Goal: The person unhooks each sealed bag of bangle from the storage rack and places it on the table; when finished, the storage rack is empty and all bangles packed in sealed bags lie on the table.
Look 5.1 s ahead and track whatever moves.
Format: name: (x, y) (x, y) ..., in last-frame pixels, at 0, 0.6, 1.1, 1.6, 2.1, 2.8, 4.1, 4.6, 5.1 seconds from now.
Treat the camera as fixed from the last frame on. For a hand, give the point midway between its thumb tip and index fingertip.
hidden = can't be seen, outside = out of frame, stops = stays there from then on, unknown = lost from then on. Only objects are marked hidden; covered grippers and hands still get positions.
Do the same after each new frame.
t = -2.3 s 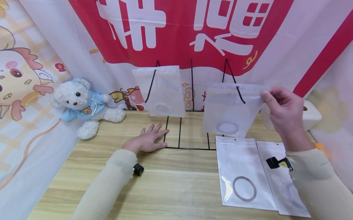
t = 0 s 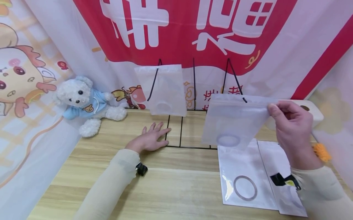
sealed bag with lavender bangle: (234, 121) (235, 128) (223, 142) (204, 158) (198, 155) (196, 159) (196, 166) stops
right hand: (267, 104) (271, 111) (255, 127) (236, 143) (221, 135) (212, 127) (211, 136) (212, 136) (219, 127)

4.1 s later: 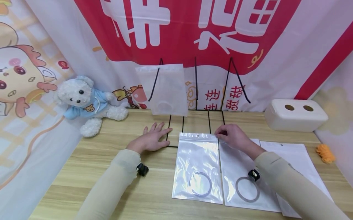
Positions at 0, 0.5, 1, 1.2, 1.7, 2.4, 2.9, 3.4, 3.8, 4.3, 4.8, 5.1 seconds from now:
right hand: (213, 136) (213, 136) (221, 127) (223, 124) (221, 122) (219, 122) stops

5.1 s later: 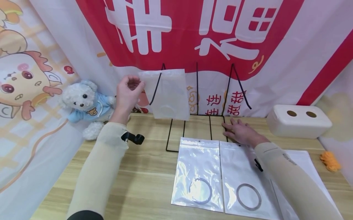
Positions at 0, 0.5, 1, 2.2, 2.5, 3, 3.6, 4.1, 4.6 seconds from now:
sealed bag with white bangle: (167, 94) (168, 94) (168, 94) (165, 95) (164, 96) (162, 102) (160, 108) (158, 113) (157, 116)
left hand: (140, 80) (140, 81) (139, 82) (139, 81) (138, 82) (136, 84) (133, 89) (131, 92) (129, 96)

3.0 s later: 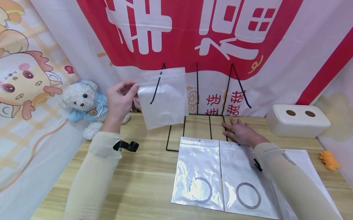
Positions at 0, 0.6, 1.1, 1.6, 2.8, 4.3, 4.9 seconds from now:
sealed bag with white bangle: (162, 101) (160, 108) (159, 112) (157, 115) (155, 127) (147, 152) (153, 158)
left hand: (136, 84) (133, 88) (131, 92) (129, 96) (124, 105) (124, 127) (136, 128)

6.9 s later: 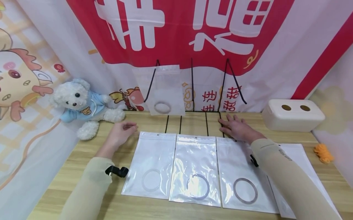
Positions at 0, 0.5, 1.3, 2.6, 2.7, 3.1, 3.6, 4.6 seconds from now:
sealed bag with gray-brown bangle: (162, 90) (162, 90) (162, 90) (160, 95) (160, 95) (158, 99) (156, 105) (152, 116)
left hand: (134, 124) (130, 92) (132, 75) (132, 77) (132, 78) (130, 81) (128, 85) (123, 94)

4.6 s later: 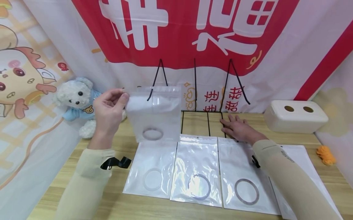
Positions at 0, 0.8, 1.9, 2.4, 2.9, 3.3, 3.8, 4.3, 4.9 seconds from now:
sealed bag with gray-brown bangle: (154, 115) (151, 123) (128, 130) (104, 141) (92, 150) (103, 153) (113, 158) (115, 160) (115, 160)
left hand: (126, 93) (120, 100) (94, 110) (67, 122) (64, 126) (84, 123) (99, 129) (102, 133) (103, 134)

